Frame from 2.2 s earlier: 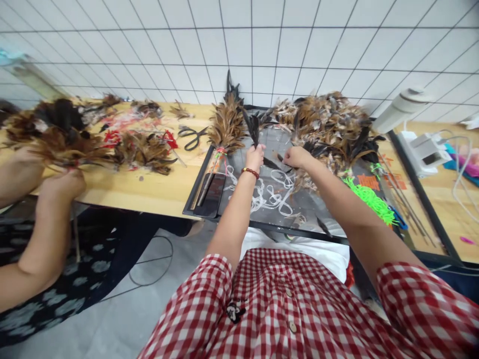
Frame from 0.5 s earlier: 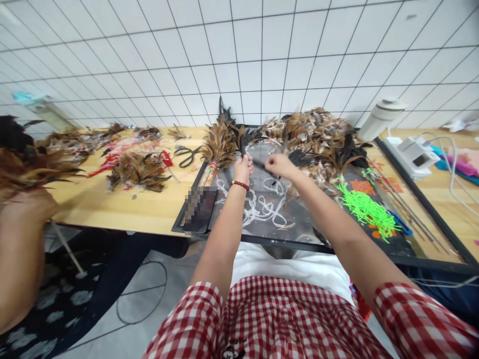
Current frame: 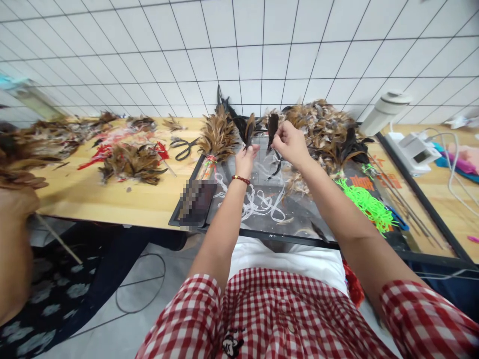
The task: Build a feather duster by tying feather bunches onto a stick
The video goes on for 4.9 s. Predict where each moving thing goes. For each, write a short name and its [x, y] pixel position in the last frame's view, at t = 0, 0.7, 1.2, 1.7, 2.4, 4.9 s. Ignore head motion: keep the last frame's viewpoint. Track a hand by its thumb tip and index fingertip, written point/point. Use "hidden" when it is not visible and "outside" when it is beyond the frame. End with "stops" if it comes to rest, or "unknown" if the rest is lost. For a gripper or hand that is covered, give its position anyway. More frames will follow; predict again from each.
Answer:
black feather bunch: [245, 131] [244, 130] [263, 133] [264, 135] [253, 129] [219, 127]
left hand: [255, 144]/[257, 147] [256, 146]/[258, 153] [266, 154]/[267, 159] [277, 156]/[275, 162] [260, 153]/[261, 156] [239, 142]/[242, 150]
right hand: [270, 137]/[270, 132] [287, 145]/[280, 148] [275, 144]/[267, 147] [262, 145]/[272, 154] [279, 144]/[278, 146] [369, 158]/[375, 157]

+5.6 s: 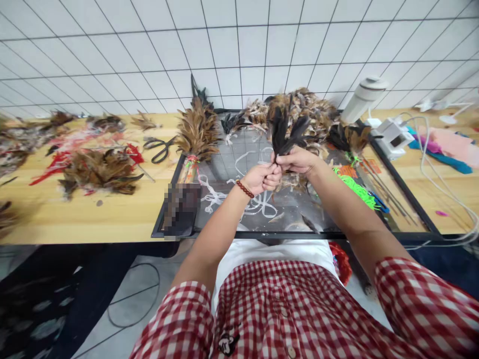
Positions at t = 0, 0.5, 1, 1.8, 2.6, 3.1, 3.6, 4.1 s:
black feather bunch: [283, 131] [230, 134] [186, 136] [199, 127] [262, 124] [207, 119] [195, 125] [199, 121]
right hand: [276, 163]/[274, 161] [230, 127]/[235, 135] [237, 137]/[243, 136] [227, 136]/[239, 139] [247, 154]/[257, 151] [270, 169]/[267, 167] [322, 193]/[321, 191] [291, 181]/[288, 174]

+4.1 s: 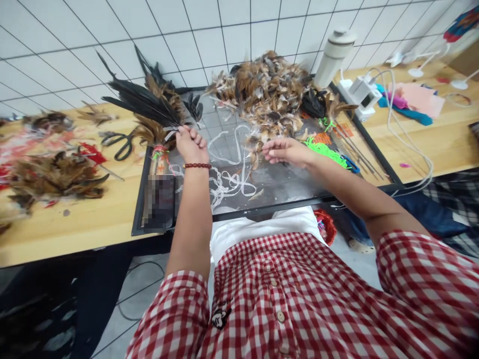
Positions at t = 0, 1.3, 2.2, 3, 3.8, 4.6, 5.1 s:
black feather bunch: [151, 103] [163, 93] [300, 94] [278, 91] [287, 147] [245, 105] [283, 155]
neon green string: hidden [316, 144] [341, 115] [319, 119] hidden [248, 146] [246, 142]
left hand: [174, 116]/[186, 129] [187, 116]/[196, 128] [290, 130]/[285, 138] [271, 122]/[265, 129] [282, 154]/[279, 155] [245, 145]/[238, 144] [259, 152]/[247, 157]
right hand: [265, 157]/[263, 151] [319, 146]/[318, 146] [354, 107]/[355, 100] [324, 115]/[317, 118] [272, 139]/[273, 142] [253, 150]/[254, 154] [251, 145]/[253, 147]

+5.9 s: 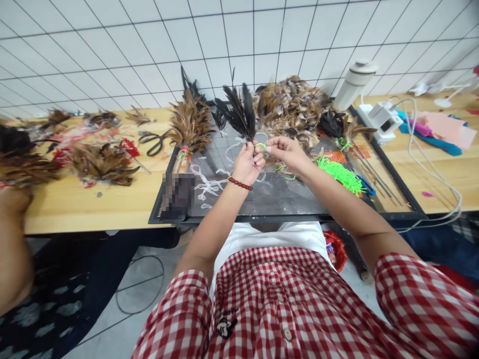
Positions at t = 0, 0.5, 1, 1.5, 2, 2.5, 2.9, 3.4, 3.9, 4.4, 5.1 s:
black feather bunch: [241, 113] [238, 111] [271, 166] [279, 184] [278, 190] [280, 191] [280, 186] [277, 186] [275, 188] [277, 185] [282, 182]
neon green string: [261, 147] [263, 143] [274, 148] [278, 162] [271, 162] [274, 167] [273, 162] [275, 160] stops
left hand: [254, 134]/[257, 144] [257, 136]/[259, 140] [273, 161]/[271, 156] [274, 163]/[274, 162] [275, 158]/[271, 161] [277, 165]/[268, 164] [270, 161]/[273, 163] [271, 160]/[274, 158] [271, 160]/[273, 159] [268, 159]/[270, 162] [273, 163]/[274, 160]
right hand: [262, 148]/[266, 149] [263, 141]/[271, 148] [271, 138]/[280, 144] [279, 155]/[284, 158] [272, 165]/[271, 163] [276, 165]/[275, 166] [272, 161]/[266, 162] [275, 157]/[277, 156] [271, 163]/[272, 164] [280, 157]/[285, 159] [279, 154]/[284, 156]

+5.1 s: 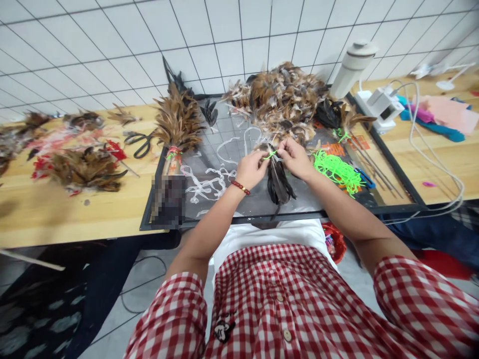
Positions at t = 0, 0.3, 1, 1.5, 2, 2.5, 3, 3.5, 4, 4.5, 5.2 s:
black feather bunch: [278, 179] [277, 182] [287, 185] [274, 181] [266, 186] [273, 189] [273, 192] [276, 188] [277, 188] [268, 190] [268, 191]
neon green string: [271, 154] [271, 154] [279, 157] [270, 159] [270, 155] [271, 162] [270, 159] [272, 161] [270, 163] stops
left hand: [268, 160]/[269, 157] [268, 159]/[268, 160] [272, 157]/[271, 166] [266, 152]/[264, 158] [267, 152]/[265, 153] [268, 154]/[266, 161] [276, 163]/[271, 168] [273, 158]/[268, 163] [270, 164]/[259, 163] [267, 163]/[264, 163] [267, 163]/[263, 166]
right hand: [273, 150]/[280, 152] [274, 150]/[279, 153] [276, 152]/[278, 154] [273, 157]/[274, 159] [272, 155]/[270, 153] [277, 159]/[274, 161] [272, 157]/[267, 154] [273, 157]/[275, 160] [274, 159]/[277, 162] [266, 157]/[263, 161] [271, 162]/[273, 163]

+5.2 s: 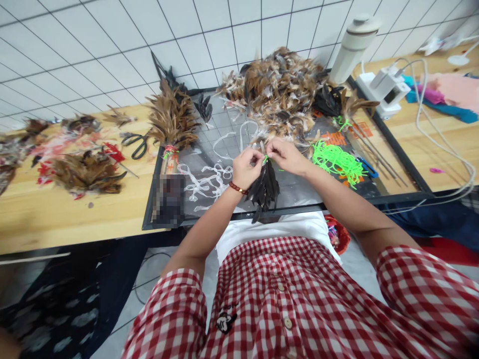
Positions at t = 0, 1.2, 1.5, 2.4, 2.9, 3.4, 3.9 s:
black feather bunch: [265, 185] [378, 56] [360, 45] outside [182, 94] [182, 89] [182, 89]
tied black and brown feather bunch: [334, 103] [334, 103] [334, 103] [283, 4] [194, 94] stops
neon green string: [265, 159] hidden hidden hidden hidden [194, 116] [194, 116]
left hand: [263, 157]/[260, 160] [250, 146]/[247, 148] [252, 148]/[248, 150] [261, 159]/[265, 160] [266, 168]/[267, 169] [264, 168]/[272, 166] [233, 133]/[235, 134]
right hand: [268, 156]/[270, 157] [358, 108]/[357, 105] unknown

